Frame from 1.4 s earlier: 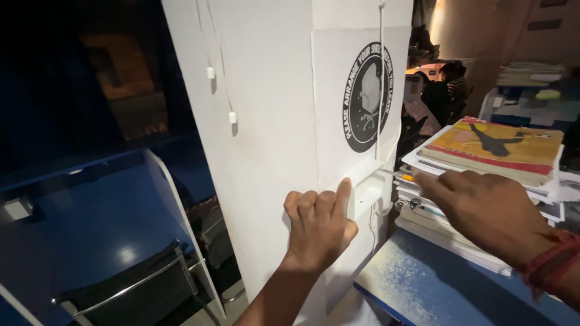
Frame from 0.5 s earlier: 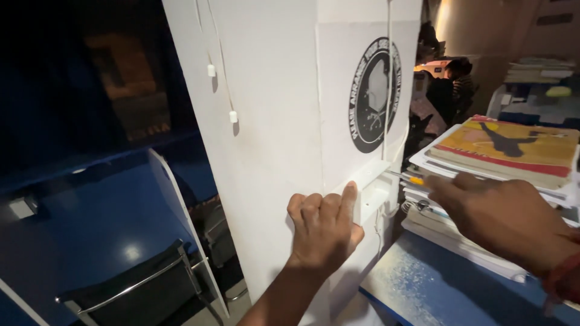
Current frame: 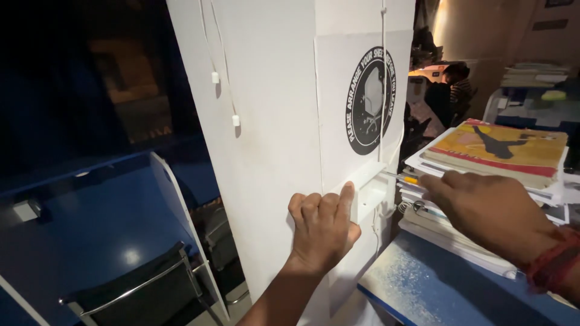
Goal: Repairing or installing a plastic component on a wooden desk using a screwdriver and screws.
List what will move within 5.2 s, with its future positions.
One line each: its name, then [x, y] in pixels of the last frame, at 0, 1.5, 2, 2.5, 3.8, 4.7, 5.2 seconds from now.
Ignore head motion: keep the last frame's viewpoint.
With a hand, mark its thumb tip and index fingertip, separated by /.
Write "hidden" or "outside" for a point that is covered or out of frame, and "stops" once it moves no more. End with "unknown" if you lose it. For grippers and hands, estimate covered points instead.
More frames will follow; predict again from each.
screwdriver with green and yellow handle: [411, 180] [384, 201] [384, 201] outside outside [453, 242] outside
white plastic mounting box: [367, 192] [331, 193] [336, 190] [349, 195] [383, 196] [389, 201] [378, 194]
metal screw: hidden hidden hidden hidden hidden [410, 228] outside
right hand: [433, 204]/[428, 185] [354, 209]/[359, 208] [359, 211]/[367, 207] outside outside [423, 238]/[413, 238] outside

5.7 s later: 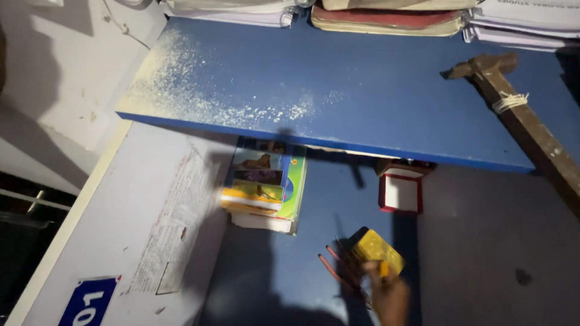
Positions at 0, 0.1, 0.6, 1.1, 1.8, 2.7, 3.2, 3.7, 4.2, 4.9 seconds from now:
screwdriver with green and yellow handle: [384, 269] [406, 265] [395, 264] [407, 248] [413, 250] [410, 246] [413, 246] [416, 246] [420, 244] [419, 240]
right hand: [362, 267]/[363, 266] [389, 265]/[392, 263] [375, 278]/[395, 253] [399, 248]/[397, 253] [404, 247]/[399, 252] [402, 247]/[394, 244] [405, 247]/[398, 244] [407, 247]/[404, 245] stops

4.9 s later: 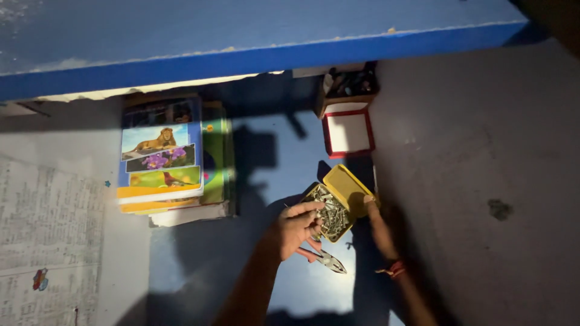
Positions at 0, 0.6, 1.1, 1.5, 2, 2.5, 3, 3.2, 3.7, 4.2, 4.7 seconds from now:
screwdriver with green and yellow handle: [377, 190] [376, 189] [385, 211] [393, 230] [378, 264] [393, 275] [399, 284] [402, 286] [405, 291] [371, 269] [380, 239]
yellow hinged box of screws: [337, 205] [337, 203] [332, 207] [322, 223] [322, 223] [322, 223] [322, 223] [322, 223] [322, 223] [325, 224] [331, 218]
left hand: [314, 214]/[324, 208] [318, 218]/[330, 209] [310, 218]/[317, 209] [283, 234]/[287, 224] [314, 249]/[315, 241] [321, 250]/[317, 243] [320, 242]/[316, 240] [323, 245]/[312, 237] [321, 248]/[312, 243] [326, 235]/[321, 227] [323, 240]/[325, 240]
right hand: [367, 198]/[363, 197] [367, 197]/[361, 199] [369, 198]/[373, 196] [371, 230]/[373, 219] [367, 277]/[366, 262] [381, 285]/[380, 273] [386, 292]/[384, 280] [388, 294]/[386, 282] [390, 299]/[388, 286] [365, 281]/[357, 269] [371, 251]/[366, 223]

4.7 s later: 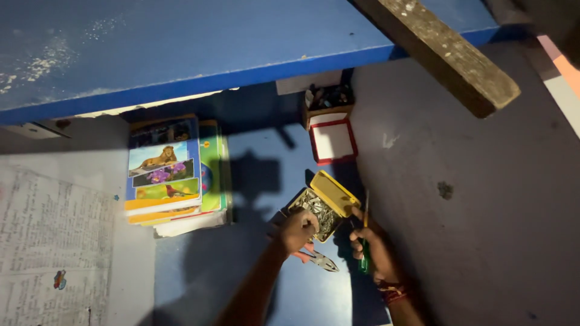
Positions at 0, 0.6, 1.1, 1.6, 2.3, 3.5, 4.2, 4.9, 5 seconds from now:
screwdriver with green and yellow handle: [365, 222] [369, 224] [365, 227] [342, 234] hidden hidden hidden hidden hidden
left hand: [316, 227]/[318, 227] [309, 219]/[313, 219] [298, 226]/[304, 224] [250, 277]/[256, 263] outside unknown
right hand: [357, 232]/[353, 209] [358, 227]/[354, 221] [355, 231]/[349, 228] [328, 253]/[314, 250] unknown

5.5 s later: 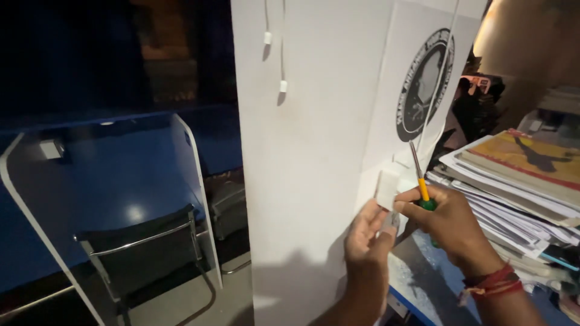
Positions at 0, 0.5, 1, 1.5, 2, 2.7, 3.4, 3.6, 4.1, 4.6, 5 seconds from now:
screwdriver with green and yellow handle: [423, 189] [409, 187] [404, 187] [407, 186] [399, 184] [395, 184] [394, 187] [393, 187] [395, 189] [403, 188] [413, 192]
white plastic mounting box: [395, 184] [392, 183] [391, 183] [391, 180] [387, 181] [387, 179] [384, 182] [384, 182] [387, 179] [393, 170] [387, 170]
left hand: [391, 230]/[379, 202] [371, 236]/[358, 204] [366, 225]/[358, 200] [361, 229]/[357, 198] [360, 231]/[353, 196] [361, 229]/[352, 194] [360, 234]/[353, 195] [361, 230]/[353, 198] [367, 224]/[362, 195] [369, 200]/[376, 156] [380, 209]/[399, 160]
right hand: [400, 205]/[399, 203] [387, 209]/[385, 206] [384, 206]/[383, 204] [384, 204]/[382, 202] [384, 203]/[384, 203] [377, 199]/[380, 205] [373, 199]/[375, 206] [374, 198]/[375, 205] [376, 191]/[374, 202] [386, 195]/[382, 204] [394, 197]/[389, 204]

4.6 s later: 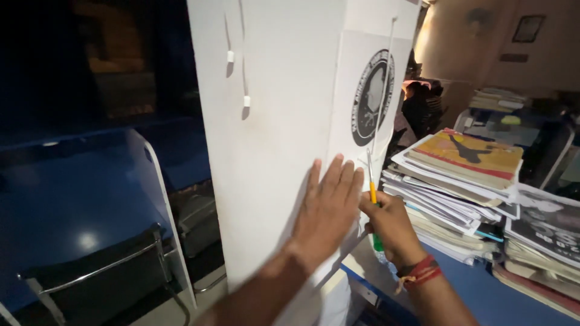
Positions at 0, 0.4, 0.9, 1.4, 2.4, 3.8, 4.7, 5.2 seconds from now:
screwdriver with green and yellow handle: [372, 192] [382, 195] [427, 200] [399, 225] [390, 225] [388, 228] [387, 224] [383, 225]
left hand: [348, 204]/[351, 167] [356, 212]/[369, 170] [349, 206]/[362, 165] [346, 205]/[355, 165] stops
right hand: [360, 199]/[357, 207] [367, 200]/[363, 207] [424, 227]/[423, 194] [414, 248]/[410, 224] [411, 256]/[399, 229] [397, 246]/[400, 224] [398, 236]/[398, 230] [402, 239]/[396, 228]

